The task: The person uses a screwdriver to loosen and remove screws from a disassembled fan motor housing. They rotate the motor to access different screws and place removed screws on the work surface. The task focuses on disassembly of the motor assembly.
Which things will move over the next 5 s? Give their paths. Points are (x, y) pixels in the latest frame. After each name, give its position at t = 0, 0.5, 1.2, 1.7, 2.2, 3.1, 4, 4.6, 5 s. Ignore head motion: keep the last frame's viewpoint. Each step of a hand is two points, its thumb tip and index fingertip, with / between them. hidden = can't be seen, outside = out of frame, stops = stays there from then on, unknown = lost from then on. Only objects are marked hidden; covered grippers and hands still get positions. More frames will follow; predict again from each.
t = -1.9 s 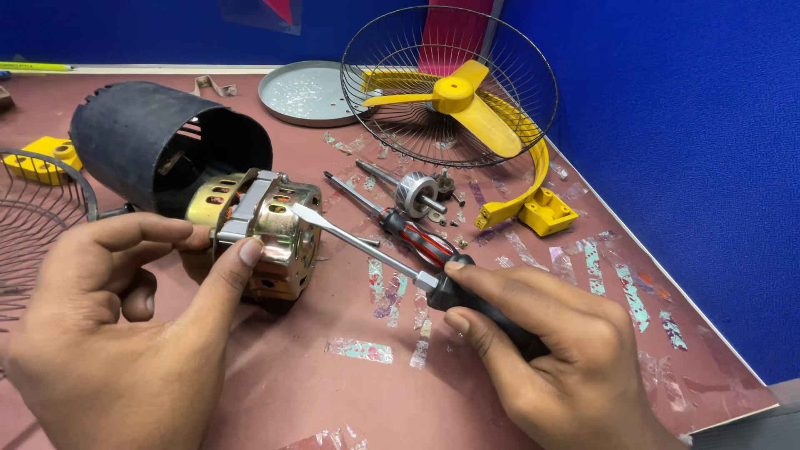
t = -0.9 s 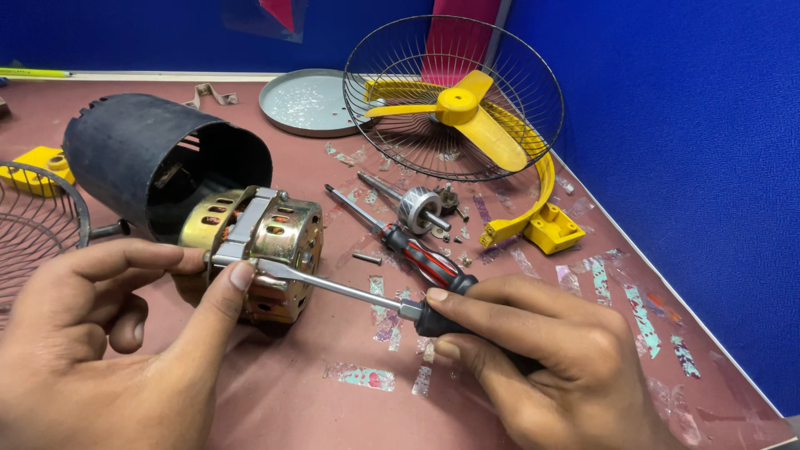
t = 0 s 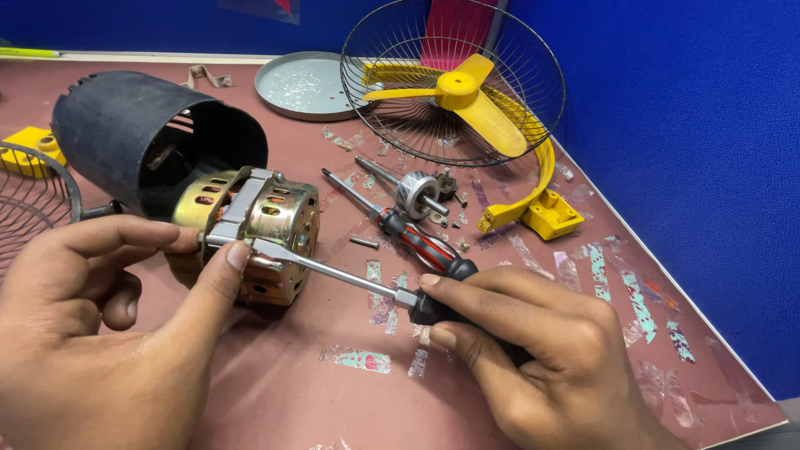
black-handled flathead screwdriver: (421, 304) (431, 295) (413, 305) (418, 298) (427, 327) (423, 315) (426, 335) (428, 310) (422, 297)
left hand: (236, 248)/(160, 222) (227, 241)/(164, 222) (224, 246)/(161, 236) (226, 249)/(162, 235) (237, 262)/(158, 224) (233, 252)/(162, 225) (238, 262)/(159, 239) (203, 260)/(136, 236) (192, 253)/(144, 238)
right hand: (440, 335)/(431, 281) (452, 329)/(451, 274) (430, 337)/(426, 291) (441, 327)/(433, 291) (461, 328)/(448, 360) (440, 354)/(439, 295) (451, 339)/(464, 380) (446, 349)/(434, 287) (441, 334)/(433, 276)

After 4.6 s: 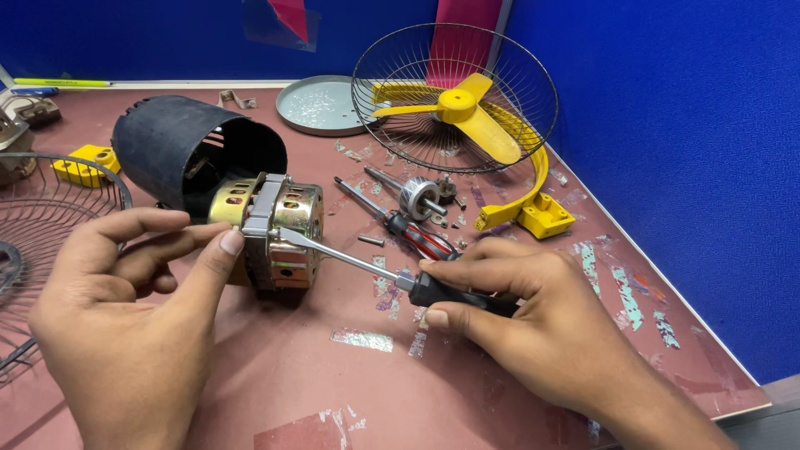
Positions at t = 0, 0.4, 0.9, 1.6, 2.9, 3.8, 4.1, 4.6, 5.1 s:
black-handled flathead screwdriver: (420, 289) (415, 277) (421, 285) (423, 265) (378, 238) (390, 282) (396, 260) (392, 285) (390, 313)
left hand: (228, 240)/(176, 218) (220, 234)/(182, 221) (235, 238)/(184, 217) (276, 254)/(229, 220) (303, 239)/(201, 175) (286, 239)/(166, 183) (282, 243)/(172, 185) (290, 242)/(191, 192) (291, 240)/(182, 190)
right hand: (435, 322)/(425, 269) (432, 310)/(424, 259) (436, 310)/(428, 267) (436, 287)/(426, 248) (381, 252)/(370, 234) (406, 314)/(393, 276) (429, 287)/(397, 254) (403, 310)/(368, 273) (422, 307)/(365, 284)

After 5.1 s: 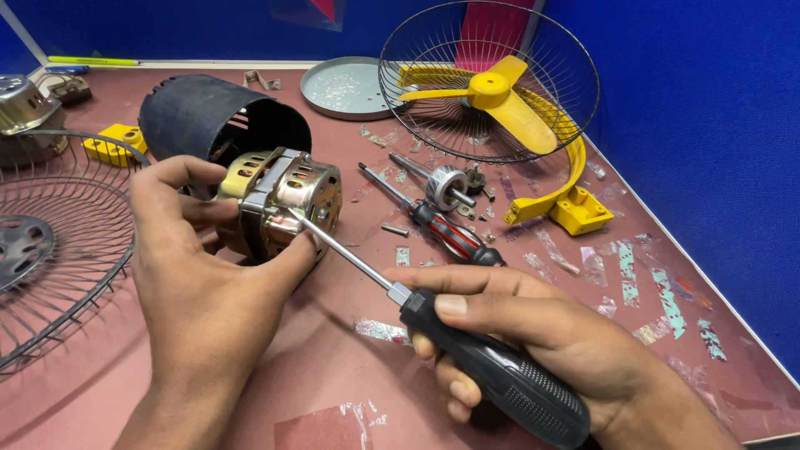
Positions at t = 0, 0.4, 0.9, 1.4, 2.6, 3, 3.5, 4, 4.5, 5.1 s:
black-handled flathead screwdriver: (415, 306) (413, 282) (416, 275) (423, 280) (411, 280) (426, 264) stops
left hand: (317, 226)/(210, 171) (308, 229)/(203, 172) (308, 229)/(197, 165) (308, 240)/(212, 151) (307, 236)/(192, 179) (241, 221)/(227, 184) (245, 209)/(229, 183) (242, 207)/(201, 178) (235, 207)/(199, 182) (237, 210)/(218, 180)
right hand: (450, 301)/(390, 275) (430, 324)/(409, 253) (435, 316)/(414, 259) (434, 312)/(412, 263) (423, 320)/(403, 271) (446, 308)/(415, 255) (459, 304)/(420, 253) (447, 306)/(418, 260) (450, 306)/(417, 257) (459, 308)/(423, 252)

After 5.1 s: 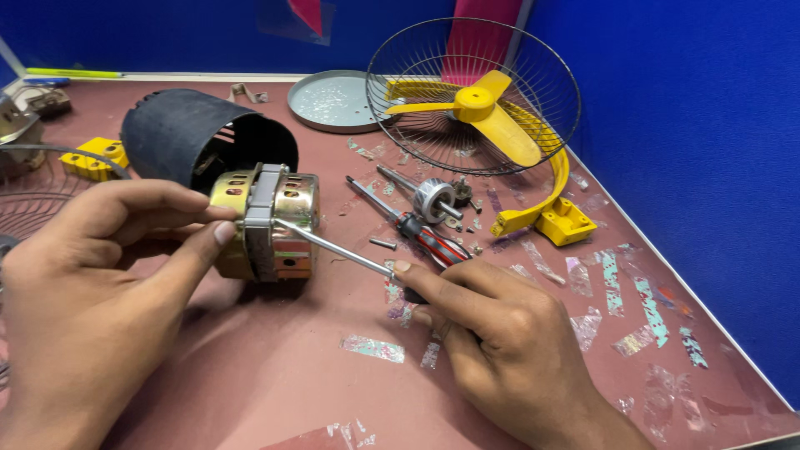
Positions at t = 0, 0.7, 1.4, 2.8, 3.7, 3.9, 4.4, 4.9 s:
black-handled flathead screwdriver: (409, 283) (409, 280) (410, 281) (412, 287) (418, 256) (418, 257) (422, 264) (411, 289)
left hand: (219, 231)/(199, 202) (224, 229)/(209, 218) (221, 229)/(186, 207) (306, 266)/(186, 176) (295, 258)/(193, 179) (294, 263)/(196, 181) (293, 265)/(202, 190) (291, 259)/(195, 192)
right hand: (445, 322)/(406, 268) (433, 315)/(409, 272) (445, 317)/(410, 272) (427, 320)/(403, 268) (439, 277)/(407, 237) (440, 279)/(408, 240) (436, 285)/(403, 242) (429, 306)/(395, 274)

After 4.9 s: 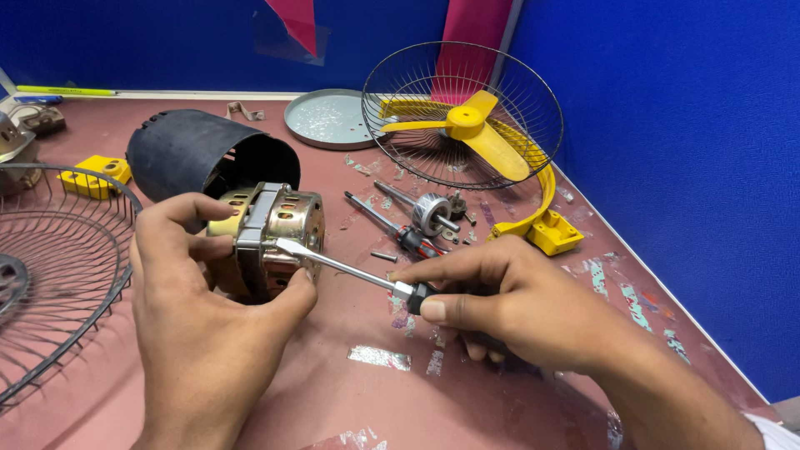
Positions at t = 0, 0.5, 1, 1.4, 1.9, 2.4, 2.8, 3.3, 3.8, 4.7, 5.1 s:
black-handled flathead screwdriver: (418, 297) (416, 295) (422, 311) (406, 306) (404, 282) (409, 301) (412, 304) (415, 292) stops
left hand: (304, 270)/(215, 205) (303, 272)/(225, 214) (301, 271)/(219, 212) (292, 261)/(186, 212) (291, 263)/(189, 212) (301, 274)/(201, 212) (305, 271)/(197, 213) (303, 272)/(197, 212) (301, 273)/(198, 212) (300, 273)/(197, 212) (298, 275)/(210, 215)
right hand: (437, 313)/(401, 284) (425, 314)/(415, 277) (441, 316)/(420, 309) (427, 342)/(415, 284) (417, 310)/(411, 264) (429, 296)/(434, 335) (424, 329)/(409, 285) (429, 320)/(419, 274) (433, 316)/(417, 272) (431, 307)/(416, 265) (423, 303)/(408, 273)

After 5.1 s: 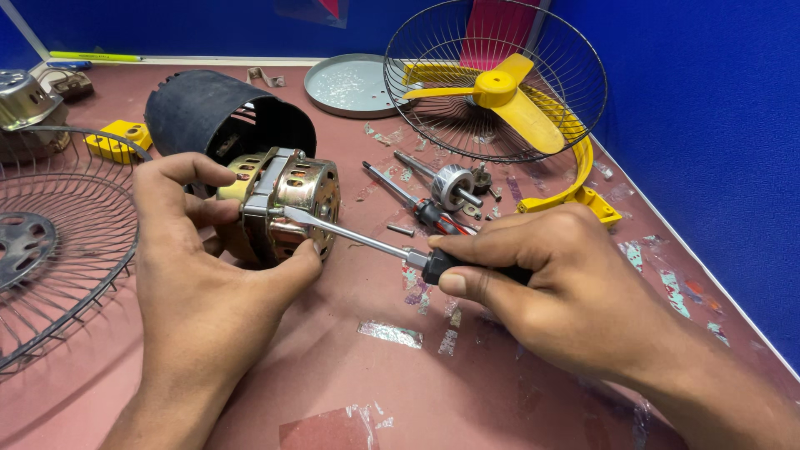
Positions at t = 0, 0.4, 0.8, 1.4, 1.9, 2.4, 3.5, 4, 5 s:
brass and silver fan motor: (278, 206) (275, 209) (283, 204) (285, 198) (273, 236) (258, 230) (257, 215) (264, 218) (259, 214)
black-handled flathead screwdriver: (431, 265) (429, 281) (410, 198) (352, 180) (364, 222) (383, 200) (401, 275) (414, 270) (414, 251)
left hand: (311, 243)/(219, 176) (316, 241)/(219, 174) (323, 218)/(222, 139) (212, 177)/(203, 126) (234, 280)/(212, 224) (332, 275)/(197, 223) (286, 235)/(212, 171) (305, 246)/(215, 167) (303, 252)/(212, 159)
right hand: (441, 277)/(426, 244) (451, 272)/(435, 302) (385, 213)/(389, 221) (314, 224)/(332, 190) (322, 274)/(341, 220) (372, 233)/(369, 207) (428, 307)/(430, 268) (447, 306)/(442, 260) (447, 281)/(438, 240)

